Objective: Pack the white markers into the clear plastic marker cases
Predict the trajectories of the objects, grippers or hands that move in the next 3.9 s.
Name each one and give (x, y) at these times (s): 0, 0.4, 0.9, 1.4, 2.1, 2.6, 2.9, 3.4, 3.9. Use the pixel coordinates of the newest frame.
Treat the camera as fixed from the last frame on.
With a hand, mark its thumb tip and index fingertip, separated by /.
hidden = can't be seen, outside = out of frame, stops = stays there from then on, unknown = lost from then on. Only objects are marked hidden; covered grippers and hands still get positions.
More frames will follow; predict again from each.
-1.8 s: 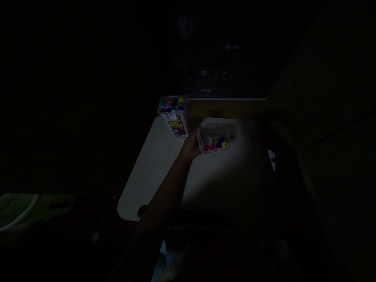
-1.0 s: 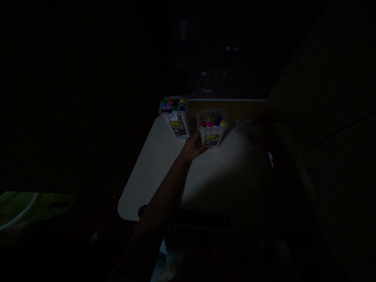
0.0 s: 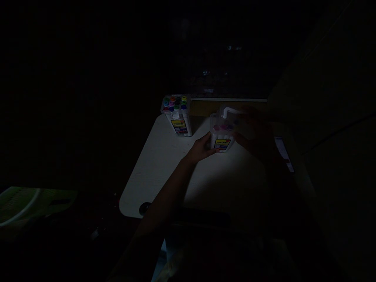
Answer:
right hand: (232, 134)/(234, 118) (232, 133)/(234, 114) (235, 133)/(237, 113) (226, 141)/(233, 115) (228, 138)/(232, 117) (228, 139)/(233, 117) (227, 140)/(236, 111) (225, 141)/(251, 102) (228, 139)/(249, 102)

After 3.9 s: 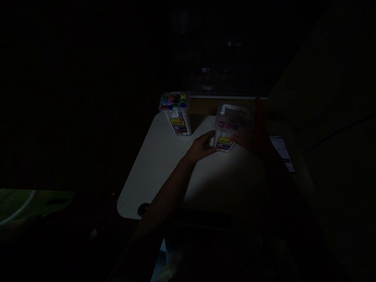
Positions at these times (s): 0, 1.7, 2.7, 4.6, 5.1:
clear plastic marker case with detachable lid: (229, 132) (238, 128) stops
full clear marker case with hinged lid: (176, 114) (202, 121) (209, 128) (207, 126) (207, 124)
clear plastic lid with white handle: (234, 116) (244, 110) stops
bunch of white markers: (226, 134) (235, 132) hidden (237, 132) (237, 132)
left hand: (220, 151)/(215, 133) (209, 142)/(199, 125) (212, 148)/(204, 132) (213, 137)/(204, 113) (213, 141)/(202, 107)
right hand: (228, 138)/(251, 99) (237, 131)/(259, 95) (234, 138)/(226, 125) (272, 123)/(269, 121) (268, 115)/(262, 114)

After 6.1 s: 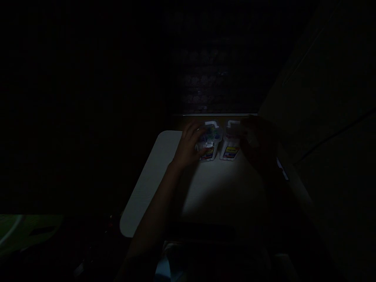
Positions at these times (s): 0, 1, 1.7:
left hand: (211, 150)/(207, 128) (209, 142)/(207, 131) (210, 160)/(204, 146)
right hand: (239, 137)/(234, 124) (237, 137)/(227, 130) (222, 141)/(217, 131)

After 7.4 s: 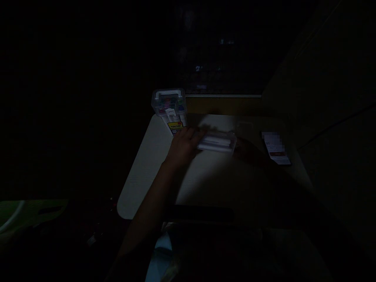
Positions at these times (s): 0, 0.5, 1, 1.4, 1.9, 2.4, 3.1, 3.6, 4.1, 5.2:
clear plastic marker case with detachable lid: (215, 141) (213, 142) (209, 143) (201, 144) (179, 142) (205, 138) (221, 132) (216, 133) (222, 140) (198, 131)
bunch of white markers: (217, 143) (217, 144) (216, 147) (212, 147) (216, 147) (219, 154) (226, 154) stops
left hand: (199, 147)/(206, 130) (194, 142)/(206, 131) (188, 146)/(201, 133) (180, 148)/(191, 134) (161, 149)/(167, 130) (189, 147)/(190, 127) (219, 142)/(212, 122) (197, 139)/(202, 119) (196, 139)/(213, 125) (180, 144)/(181, 120)

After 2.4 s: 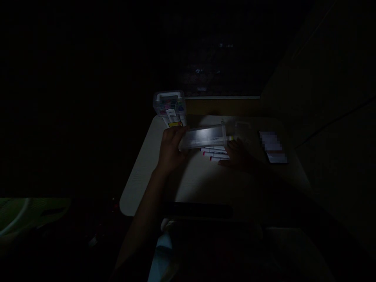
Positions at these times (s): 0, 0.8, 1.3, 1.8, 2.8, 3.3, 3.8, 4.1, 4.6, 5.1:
clear plastic marker case with detachable lid: (203, 137) (220, 131) (215, 132) (219, 139) (197, 131) (217, 130) (221, 120) (223, 115) (227, 116) (225, 113)
full clear marker case with hinged lid: (171, 112) (171, 112) (171, 112) (171, 112) (171, 112) (171, 112) (171, 112) (172, 114) (175, 115) (177, 118)
left hand: (189, 146)/(189, 127) (218, 141)/(211, 122) (196, 138)/(201, 119) (195, 138)/(210, 124) (179, 143)/(180, 120) (208, 141)/(201, 120) (194, 136)/(186, 127) (187, 135)/(165, 120) (189, 136)/(176, 126) (192, 140)/(180, 128)

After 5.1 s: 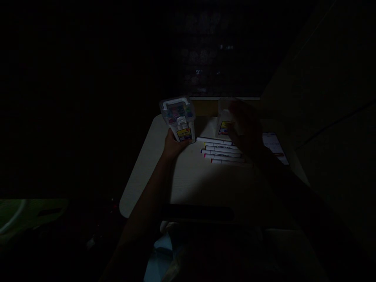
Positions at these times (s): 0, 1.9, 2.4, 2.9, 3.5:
full clear marker case with hinged lid: (179, 120) (181, 120) (184, 125) (198, 141) (190, 142)
left hand: (193, 141)/(180, 129) (194, 143)/(181, 129) (191, 148)/(179, 132) (191, 156)/(185, 137) (171, 144)/(177, 131)
right hand: (227, 125)/(223, 104) (195, 119)/(185, 114) (200, 104)/(191, 94) (231, 84)/(210, 93) (207, 157)/(200, 137)

